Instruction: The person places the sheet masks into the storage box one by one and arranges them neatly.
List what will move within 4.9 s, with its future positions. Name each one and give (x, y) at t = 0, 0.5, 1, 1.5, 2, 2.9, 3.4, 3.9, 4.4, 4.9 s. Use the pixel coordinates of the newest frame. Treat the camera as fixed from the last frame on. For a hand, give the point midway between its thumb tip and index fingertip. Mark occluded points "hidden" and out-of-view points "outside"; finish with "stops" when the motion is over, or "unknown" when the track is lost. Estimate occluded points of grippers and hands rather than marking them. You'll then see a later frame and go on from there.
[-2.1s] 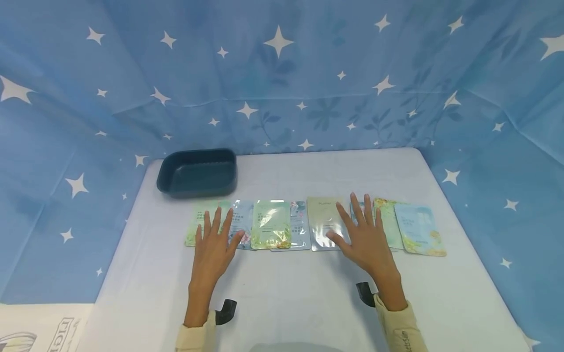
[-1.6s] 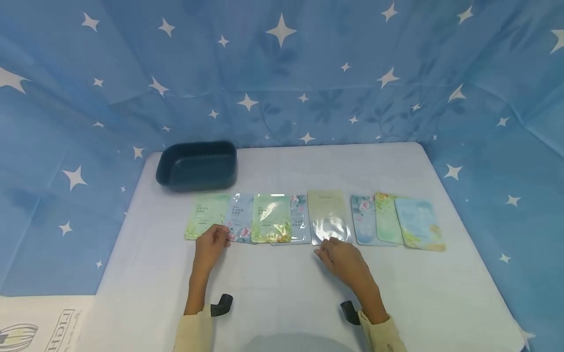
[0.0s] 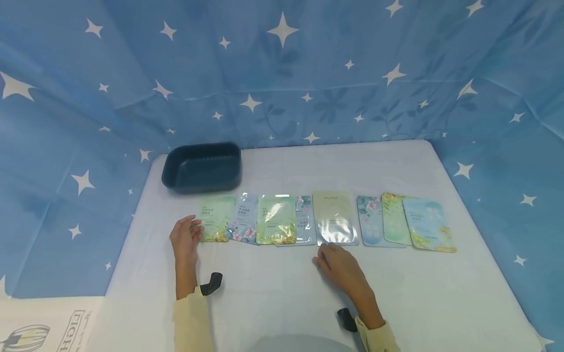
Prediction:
dark teal storage box: (202, 167) (202, 167) (202, 167) (202, 167) (201, 167) (225, 160) (249, 178) (260, 184) (277, 196) (271, 201)
left hand: (195, 218) (209, 198) (216, 185) (216, 183) (213, 179) (218, 189) (226, 190) (234, 187) (247, 197) (237, 205)
right hand: (322, 261) (322, 261) (322, 262) (323, 262) (325, 262) (325, 260) (325, 260) (325, 259) (332, 234) (335, 233)

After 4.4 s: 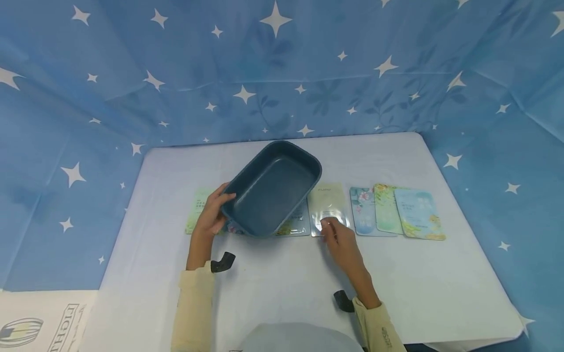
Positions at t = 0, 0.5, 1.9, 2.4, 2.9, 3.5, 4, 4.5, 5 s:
dark teal storage box: (271, 189) (266, 194) (254, 176) (262, 170) (266, 168) (277, 165) stops
left hand: (241, 189) (232, 198) (222, 180) (227, 167) (234, 173) (244, 167) (244, 169) stops
right hand: (326, 225) (329, 224) (396, 222) (417, 228) (438, 230) (440, 233) (443, 230) (453, 231) (446, 231)

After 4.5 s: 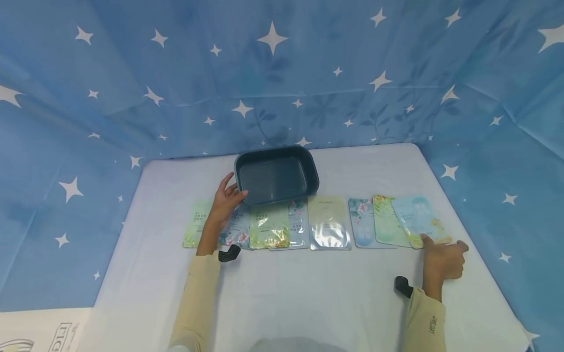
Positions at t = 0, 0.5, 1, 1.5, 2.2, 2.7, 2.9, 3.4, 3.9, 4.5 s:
light blue and yellow sheet mask: (420, 221) (422, 221) (428, 222) (427, 220) (360, 181) (304, 181) (295, 179) (280, 179) (276, 183) (276, 183)
right hand: (452, 240) (446, 241) (460, 237) (448, 230) (378, 185) (322, 180) (312, 178) (299, 174) (300, 174) (306, 173)

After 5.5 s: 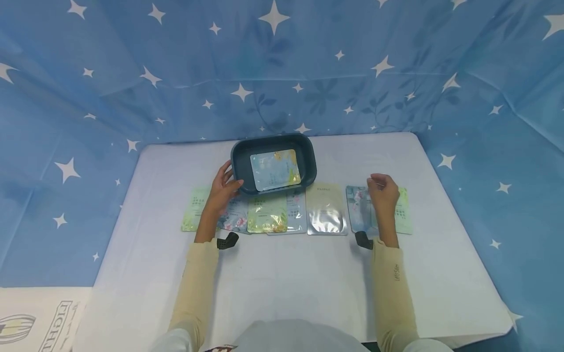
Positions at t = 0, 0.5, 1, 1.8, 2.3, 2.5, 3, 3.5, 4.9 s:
green floral sheet mask: (397, 209) (397, 209) (390, 208) (390, 209) (394, 208) (392, 201) (364, 191) (343, 177) (276, 171)
right hand: (376, 177) (406, 201) (405, 207) (404, 209) (416, 206) (414, 197) (383, 186) (358, 173) (281, 160)

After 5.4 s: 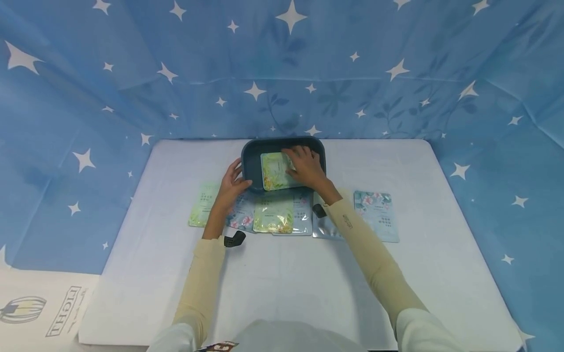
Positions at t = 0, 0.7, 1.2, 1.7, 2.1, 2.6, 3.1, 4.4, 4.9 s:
blue sheet mask with pink flowers: (376, 216) (376, 216) (376, 216) (376, 216) (376, 214) (377, 215) (381, 217) (360, 186) (321, 175)
right hand: (288, 161) (315, 163) (358, 177) (381, 202) (385, 208) (388, 206) (396, 207) (378, 180) (338, 172)

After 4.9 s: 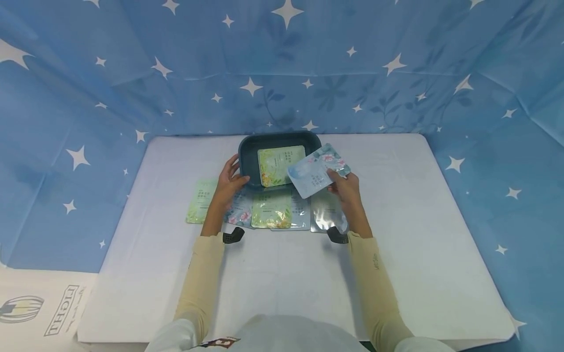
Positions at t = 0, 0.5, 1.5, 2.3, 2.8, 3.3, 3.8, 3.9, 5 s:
blue sheet mask with pink flowers: (318, 170) (296, 163) (285, 167) stops
right hand: (335, 168) (311, 165) (309, 165) (323, 179) (339, 190) (345, 195) (344, 200) stops

